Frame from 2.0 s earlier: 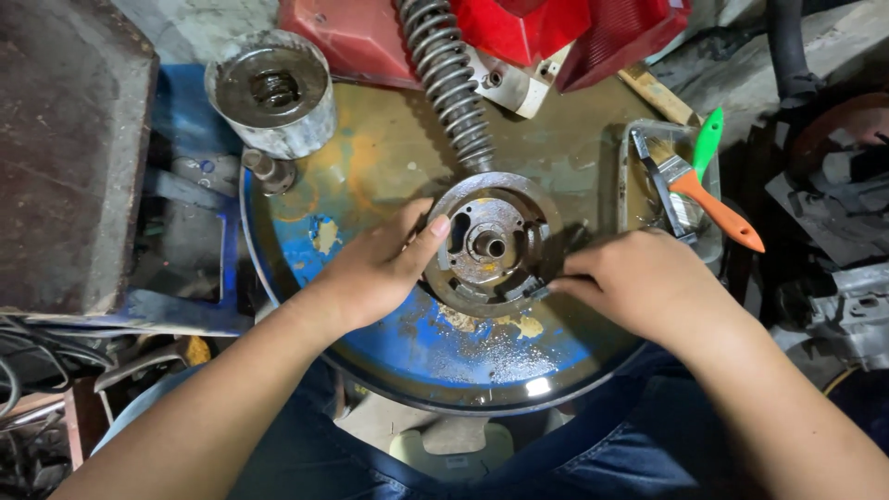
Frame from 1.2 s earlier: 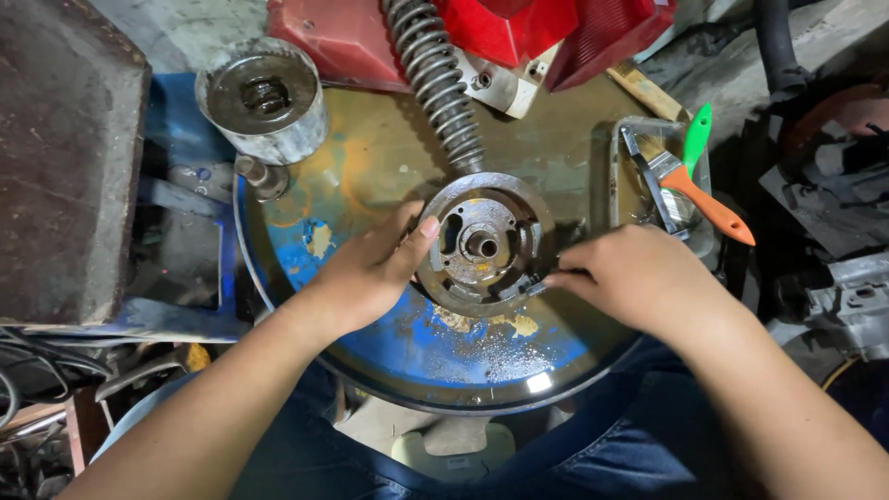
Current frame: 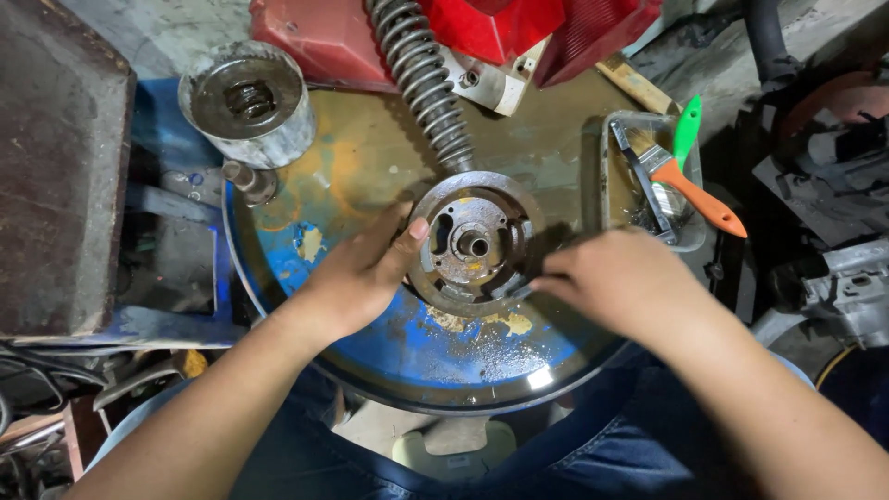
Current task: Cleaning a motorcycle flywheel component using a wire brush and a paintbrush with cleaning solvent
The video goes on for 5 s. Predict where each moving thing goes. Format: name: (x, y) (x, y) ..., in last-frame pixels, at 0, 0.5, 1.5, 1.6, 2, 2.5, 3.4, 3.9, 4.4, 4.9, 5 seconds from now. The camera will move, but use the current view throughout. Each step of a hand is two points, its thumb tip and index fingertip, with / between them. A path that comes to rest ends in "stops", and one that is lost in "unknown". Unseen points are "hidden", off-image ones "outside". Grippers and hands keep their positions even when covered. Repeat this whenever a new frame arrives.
small black wire brush: (542, 279) (539, 281) (531, 288) (544, 278) (554, 271) (546, 282) (534, 293) (530, 296) (546, 281) (542, 281) (526, 298)
right hand: (546, 286)/(550, 284) (544, 289)/(551, 288) (533, 299)/(538, 294) (549, 285)/(554, 284) (559, 278)/(561, 275) (549, 291)/(554, 288) (535, 297)/(554, 304) (534, 302)/(544, 305) (549, 286)/(562, 291) (542, 289)/(549, 287) (524, 306)/(528, 303)

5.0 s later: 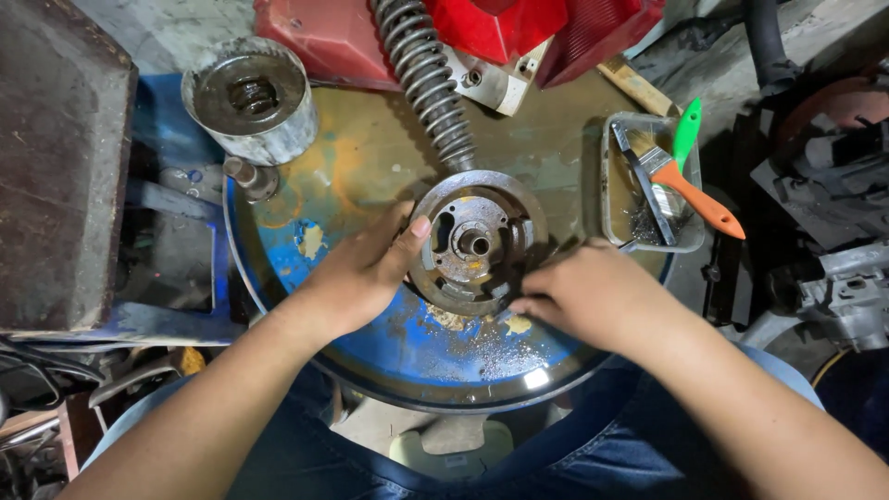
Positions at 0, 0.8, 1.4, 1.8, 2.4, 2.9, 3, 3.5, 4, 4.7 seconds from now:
small black wire brush: (524, 299) (560, 253) (542, 280) (535, 283) (540, 279) (560, 230) (559, 229) (566, 214) (565, 219) (562, 196)
right hand: (522, 307)/(526, 304) (551, 260)/(557, 259) (538, 288)/(547, 286) (532, 298)/(538, 294) (536, 293)/(544, 288) (552, 242)/(563, 240) (550, 242)/(562, 240) (556, 226)/(568, 225) (556, 227)/(565, 238) (555, 203)/(566, 215)

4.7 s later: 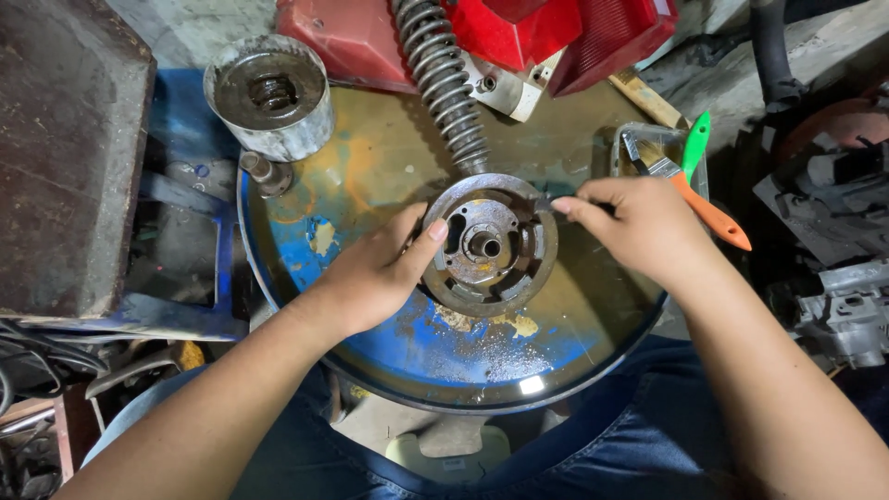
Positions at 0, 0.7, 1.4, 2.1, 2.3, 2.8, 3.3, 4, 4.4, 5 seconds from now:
small black wire brush: (571, 201) (524, 179) (441, 233) (442, 252) (448, 278) (451, 252) (483, 185) (521, 181) (549, 213) (569, 227)
left hand: (461, 217)/(428, 212) (423, 199)/(427, 226) (401, 184)/(431, 208) (403, 181)/(437, 203) (405, 187)/(432, 208) (402, 190)/(424, 214) (409, 185)/(433, 210) (415, 187)/(438, 207) (417, 186)/(442, 204) (409, 196)/(471, 236)
right hand: (564, 208)/(574, 220) (515, 178)/(531, 187) (447, 236)/(469, 242) (441, 261)/(463, 261) (446, 286)/(467, 285) (451, 256)/(473, 251) (481, 203)/(500, 198) (518, 190)/(536, 183) (546, 221)/(558, 216) (560, 236)/(573, 238)

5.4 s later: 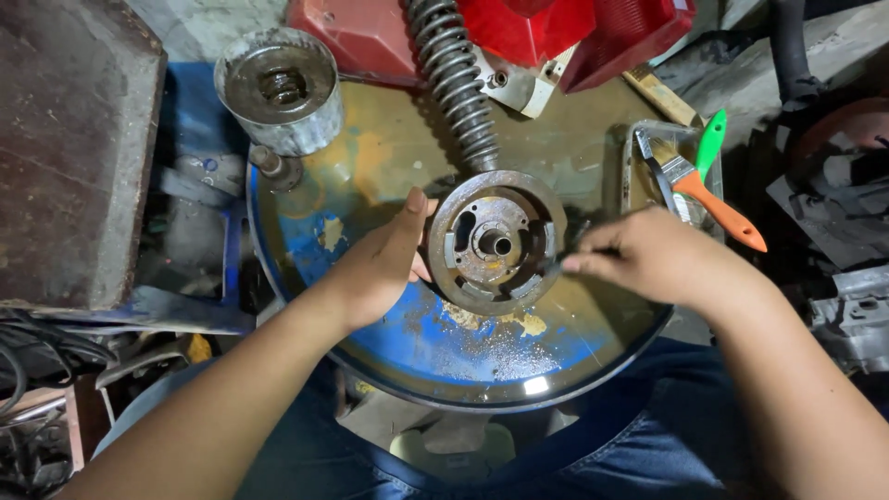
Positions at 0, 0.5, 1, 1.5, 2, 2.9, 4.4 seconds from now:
small black wire brush: (576, 256) (566, 272) (573, 271) (572, 282) (549, 291) (577, 236) (579, 237)
left hand: (420, 195)/(477, 225) (427, 186)/(449, 203) (434, 187)/(448, 204) (427, 193)/(439, 234) (426, 195)/(432, 219) (430, 198)/(434, 218) (428, 197)/(428, 223)
right hand: (565, 272)/(571, 263) (560, 285)/(561, 279) (569, 279)/(570, 274) (577, 287)/(580, 287) (547, 303)/(551, 303) (576, 241)/(584, 235) (573, 243)/(581, 251)

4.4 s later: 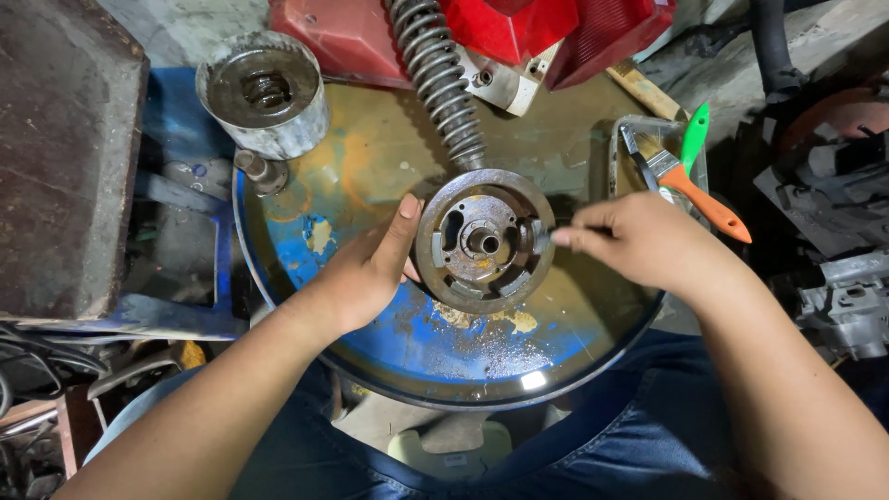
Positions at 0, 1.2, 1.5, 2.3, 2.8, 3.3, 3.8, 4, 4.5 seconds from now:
small black wire brush: (567, 232) (576, 226) (578, 224) (573, 246) (580, 216) (564, 242) (557, 266) (576, 236) (607, 213)
left hand: (413, 195)/(416, 222) (412, 196)/(417, 206) (417, 194)/(414, 208) (415, 196)/(419, 227) (414, 195)/(421, 228) (415, 198)/(421, 223) (416, 194)/(417, 225) (415, 193)/(418, 226) (408, 205)/(431, 269)
right hand: (561, 239)/(569, 246) (578, 231)/(584, 231) (581, 231)/(588, 227) (576, 250)/(582, 251) (582, 220)/(588, 223) (558, 248)/(562, 251) (559, 270)/(552, 265) (578, 241)/(576, 231) (592, 230)/(602, 207)

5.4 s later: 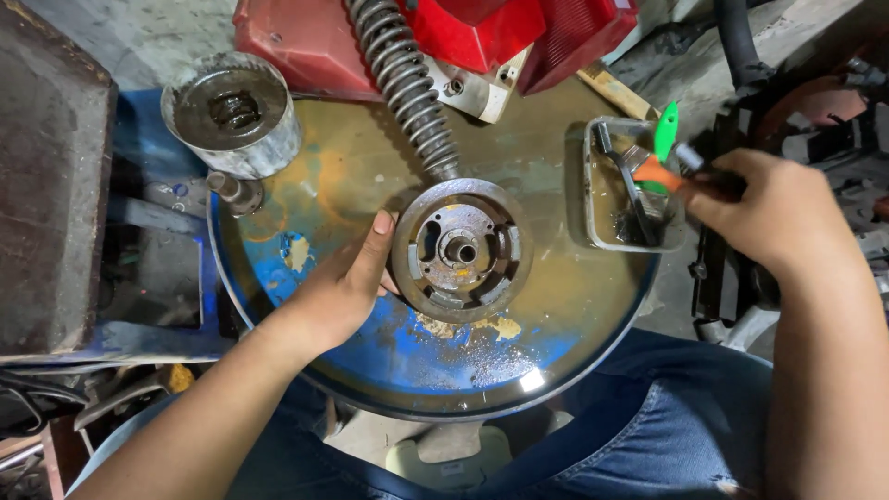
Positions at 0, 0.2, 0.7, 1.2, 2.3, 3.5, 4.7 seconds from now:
small black wire brush: (711, 175) (734, 132) (665, 123) (688, 109) (724, 108) (689, 130) (481, 181)
orange-handled paintbrush: (663, 175) (695, 158) (672, 149) (699, 138) (731, 133) (691, 150) (455, 218)
left hand: (382, 216)/(407, 293) (383, 216)/(412, 279) (383, 219)/(419, 264) (386, 221)/(405, 279) (388, 218)/(417, 256) (386, 218)/(419, 256) (332, 195)/(390, 206)
right hand: (683, 194)/(713, 172) (709, 164)/(735, 145) (652, 151)/(669, 156) (681, 130)/(689, 130) (715, 117)/(725, 107) (666, 141)/(660, 164) (472, 209)/(468, 184)

